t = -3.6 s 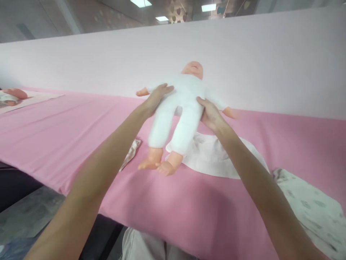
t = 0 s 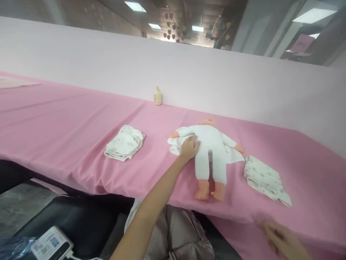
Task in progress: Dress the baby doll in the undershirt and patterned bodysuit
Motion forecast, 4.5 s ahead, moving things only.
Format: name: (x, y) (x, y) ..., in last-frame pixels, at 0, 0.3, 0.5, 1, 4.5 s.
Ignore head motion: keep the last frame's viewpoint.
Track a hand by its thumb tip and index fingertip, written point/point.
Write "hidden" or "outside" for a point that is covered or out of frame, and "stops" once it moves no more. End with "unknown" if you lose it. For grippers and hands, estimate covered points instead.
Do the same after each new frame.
baby doll with white cloth body: (209, 144) (209, 144) (209, 144) (209, 142) (206, 151)
white baby undershirt: (230, 154) (232, 154) (232, 153) (179, 141) (222, 145)
left hand: (199, 141)/(197, 136) (192, 145)/(192, 143) (191, 146)/(192, 143) (191, 146)/(190, 144) (216, 124)/(219, 115)
right hand: (258, 226)/(268, 241) (239, 233)/(224, 228) (201, 166)/(195, 168) (185, 130)/(184, 126) unknown

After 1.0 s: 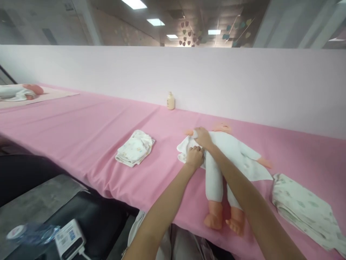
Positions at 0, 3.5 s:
baby doll with white cloth body: (224, 152) (220, 164)
white baby undershirt: (189, 148) (240, 159)
left hand: (202, 154)/(202, 153) (234, 133)/(237, 122)

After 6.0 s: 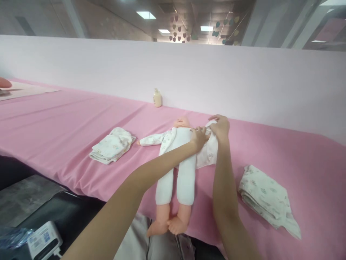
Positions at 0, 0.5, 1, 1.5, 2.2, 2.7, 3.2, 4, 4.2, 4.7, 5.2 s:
baby doll with white cloth body: (181, 144) (183, 152) (181, 152) (183, 153) (181, 157) (181, 157) (181, 157) (181, 157) (180, 158) (179, 146) (176, 142)
white baby undershirt: (208, 148) (206, 149) (197, 152) (192, 145) (187, 147) (183, 149) (185, 150) (208, 156) (203, 153) stops
green-patterned baby bodysuit pants: (268, 199) (268, 199) (268, 199) (268, 199) (268, 199) (268, 199) (268, 199) (268, 199) (268, 199) (268, 199) (229, 248)
right hand: (213, 127)/(210, 120) (199, 133)/(196, 131) (189, 143)/(184, 137) (199, 134)/(200, 136) (181, 133)/(185, 137) (185, 127)/(185, 129) (187, 129)/(188, 133) (186, 210)/(188, 189) (176, 232)/(180, 206) (201, 198)/(200, 182) outside/(205, 249)

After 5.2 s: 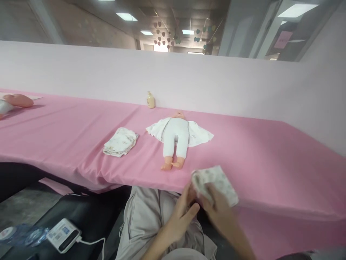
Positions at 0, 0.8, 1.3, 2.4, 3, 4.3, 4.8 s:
green-patterned baby bodysuit pants: (215, 184) (195, 210) (178, 165) (177, 164) (177, 164) (180, 168) (183, 165)
left hand: (195, 205)/(194, 183) (154, 165)/(165, 153) (180, 142)/(179, 141) (175, 145)/(178, 140) (172, 152)/(177, 146) (173, 153)/(176, 148) (174, 146)/(178, 145)

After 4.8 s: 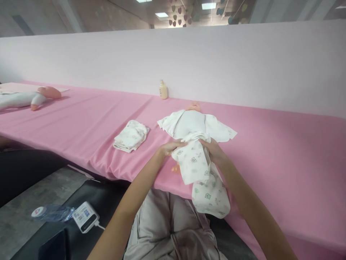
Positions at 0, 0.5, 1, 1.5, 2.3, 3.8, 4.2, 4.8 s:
green-patterned baby bodysuit pants: (199, 170) (199, 169) (202, 172) (190, 163) (185, 167) (186, 167) (188, 163) (189, 163)
left hand: (188, 146)/(193, 143) (190, 144)/(194, 143) (190, 138)/(193, 140) (181, 137)/(179, 133) unknown
right hand: (196, 140)/(194, 137) (195, 147)/(191, 138) (192, 148)/(189, 142) (176, 141)/(171, 129) (183, 148)/(176, 145) (181, 156)/(168, 150) unknown

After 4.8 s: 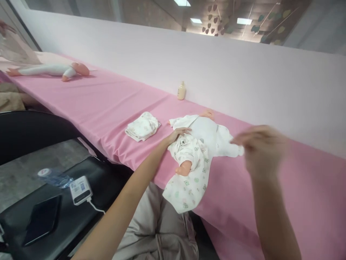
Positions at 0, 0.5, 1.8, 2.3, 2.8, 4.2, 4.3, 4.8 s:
green-patterned baby bodysuit pants: (192, 168) (190, 167) (195, 160) (193, 153) (194, 151) (190, 151) stops
left hand: (184, 136)/(192, 131) (187, 134)/(194, 132) (195, 143)/(195, 139) (196, 144)/(193, 147) unknown
right hand: (239, 140)/(233, 136) (191, 144)/(191, 143) (200, 138)/(198, 136) (201, 137)/(199, 137) (203, 136)/(200, 135) (200, 142)/(196, 137) (202, 138)/(198, 137) (200, 142)/(196, 137)

